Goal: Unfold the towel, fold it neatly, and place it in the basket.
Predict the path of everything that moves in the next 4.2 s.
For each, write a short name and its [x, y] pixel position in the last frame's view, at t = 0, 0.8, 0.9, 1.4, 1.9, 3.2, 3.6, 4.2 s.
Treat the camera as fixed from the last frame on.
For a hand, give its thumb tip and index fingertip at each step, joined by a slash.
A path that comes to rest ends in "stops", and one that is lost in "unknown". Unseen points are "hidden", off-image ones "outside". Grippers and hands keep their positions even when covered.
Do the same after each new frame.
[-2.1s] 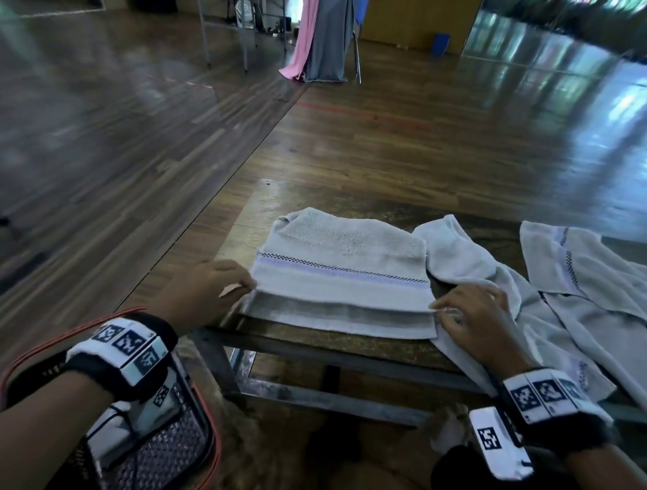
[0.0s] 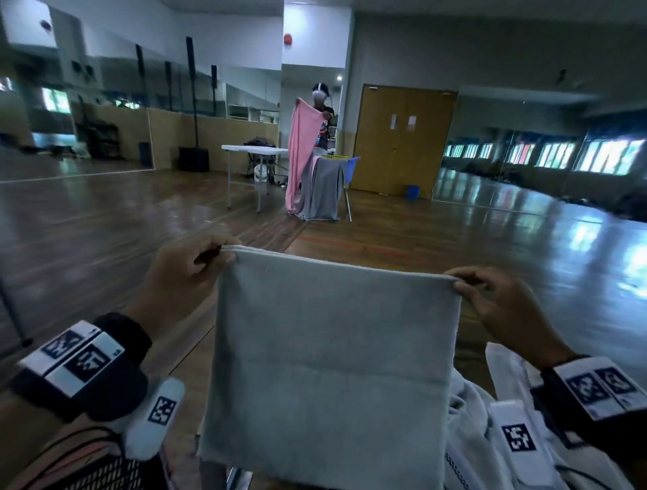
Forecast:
white towel with checkered stripe: [334, 369] [330, 367] [328, 369] [324, 409] [324, 396] [313, 423] [327, 416] [322, 422]
left hand: [230, 262]/[233, 255] [251, 284]/[254, 286] [253, 296]/[255, 295] [242, 426]/[245, 423] [242, 401]/[245, 396] [213, 468]/[219, 448] [235, 395]/[235, 397] [247, 362]/[253, 372]
right hand: [455, 288]/[444, 279] [425, 307]/[422, 305] [420, 316]/[415, 312] [407, 448]/[403, 441] [406, 420]/[404, 412] outside/[390, 474] [418, 430]/[414, 425] [406, 387]/[401, 392]

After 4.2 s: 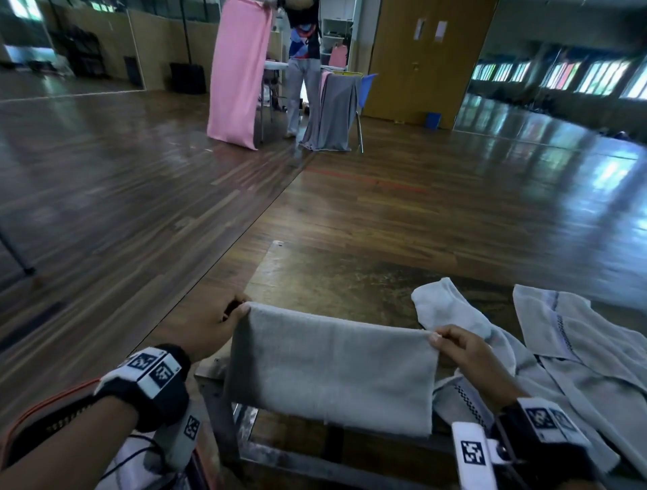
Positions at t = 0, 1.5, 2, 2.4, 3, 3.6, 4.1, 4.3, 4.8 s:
white towel with checkered stripe: [334, 369] [316, 337] [340, 341] [390, 394] [359, 381] [352, 392] stops
left hand: [247, 303]/[254, 314] [335, 446]/[346, 402] [359, 411]/[368, 396] [366, 379]/[364, 381] [319, 341]/[312, 351] [318, 336]/[322, 334] [333, 340]/[336, 342] [322, 339]/[321, 344] [321, 338]/[328, 336]
right hand: [431, 335]/[425, 339] [388, 359]/[391, 355] [418, 351]/[413, 342] [455, 379]/[445, 357] [378, 325]/[377, 322] [381, 349]/[379, 348] [386, 347]/[383, 346] [384, 346]/[382, 347] [380, 346]/[376, 349]

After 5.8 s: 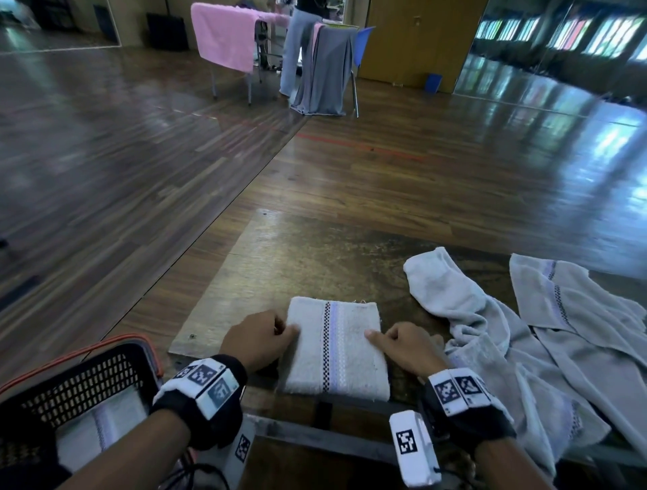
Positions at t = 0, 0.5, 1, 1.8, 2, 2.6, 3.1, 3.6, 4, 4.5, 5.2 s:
white towel with checkered stripe: [335, 348] [338, 331] [331, 370] outside outside [92, 421] [101, 429] [103, 428] [104, 430] [25, 465] hidden
left hand: [298, 324]/[283, 335] [300, 311]/[301, 314] [280, 344]/[290, 327] outside outside [48, 439]/[48, 433] [57, 452]/[57, 444] [89, 432]/[71, 416] [92, 434]/[75, 419] [7, 389]/outside [376, 189]/[337, 192]
right hand: [368, 325]/[388, 350] [370, 314]/[376, 313] [386, 359]/[379, 331] [93, 300]/[68, 293] [96, 381]/[85, 387] [127, 394]/[129, 391] [134, 404]/[141, 397] [114, 426]/[122, 396] [112, 432]/[118, 399] [95, 362]/[121, 362] [576, 245]/[555, 258]

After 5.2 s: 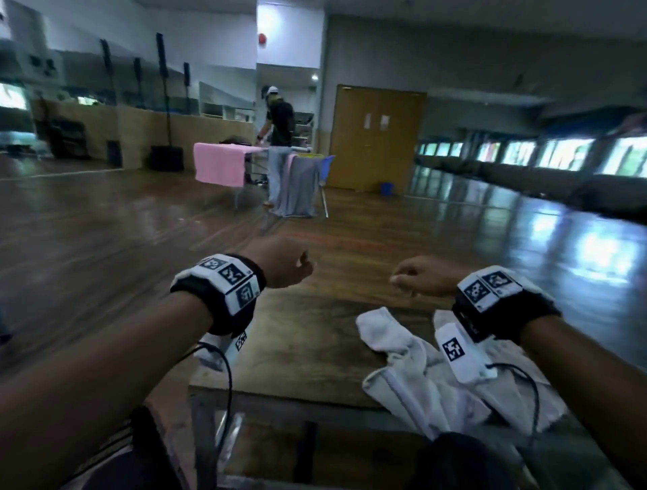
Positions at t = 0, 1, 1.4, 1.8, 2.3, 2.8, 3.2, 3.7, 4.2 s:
white towel with checkered stripe: [414, 379] [426, 373] [436, 370] [454, 292] [443, 162] [393, 162] [359, 144] [347, 179] [337, 342]
left hand: [314, 261]/[300, 264] [421, 381]/[428, 368] [418, 351]/[417, 353] [392, 227]/[390, 235] outside [300, 32]/[298, 40] [276, 1]/[277, 5] [267, 80]/[269, 81] [268, 281]/[266, 285]
right hand: [390, 278]/[394, 286] [451, 410]/[450, 404] [498, 398]/[507, 397] [526, 274]/[529, 272] [614, 46]/[604, 51] [524, 51]/[517, 52] [502, 30]/[488, 30] [469, 102]/[458, 102] [410, 282]/[403, 286]

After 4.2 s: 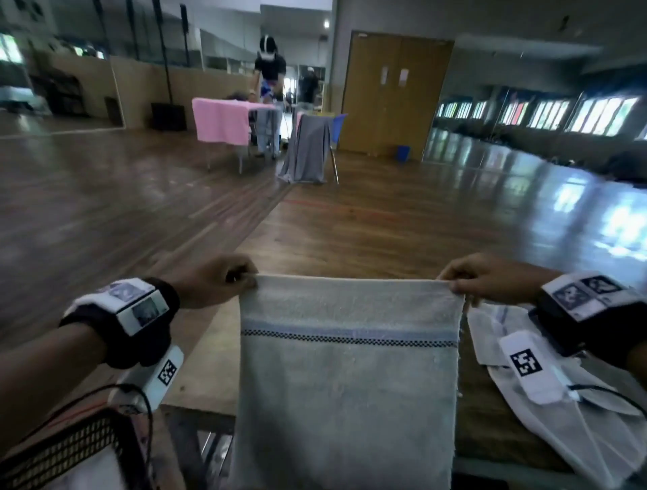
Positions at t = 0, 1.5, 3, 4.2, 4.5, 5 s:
white towel with checkered stripe: [349, 379] [327, 413] [350, 443] [351, 378] [355, 398] [351, 410]
left hand: [253, 279]/[250, 284] [258, 355]/[257, 358] [250, 348]/[247, 349] [266, 391]/[263, 386] [272, 388]/[269, 384] [272, 410]/[264, 407]
right hand: [452, 285]/[441, 289] [394, 369]/[394, 370] [500, 396]/[488, 398] [454, 405]/[450, 404] [439, 408]/[436, 405] [436, 428]/[432, 423]

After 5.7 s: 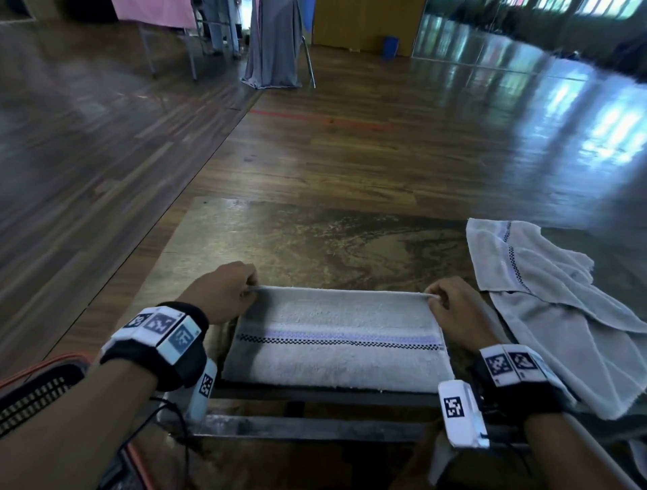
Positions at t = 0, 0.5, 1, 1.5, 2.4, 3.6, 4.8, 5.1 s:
white towel with checkered stripe: [340, 338] [349, 265] [339, 294] [340, 295] [344, 320] [329, 318] [294, 300] [299, 304]
left hand: [255, 291]/[253, 290] [250, 232]/[252, 216] [240, 310]/[252, 304] [249, 306]/[252, 307] [261, 325]/[245, 328] [251, 333]/[234, 336] [290, 326]/[293, 312] [326, 362]/[331, 337]
right hand: [430, 297]/[426, 298] [456, 266]/[452, 239] [427, 327]/[419, 321] [435, 321]/[427, 318] [444, 344]/[435, 359] [345, 285]/[352, 274] [331, 249]/[323, 258] [350, 282]/[347, 280]

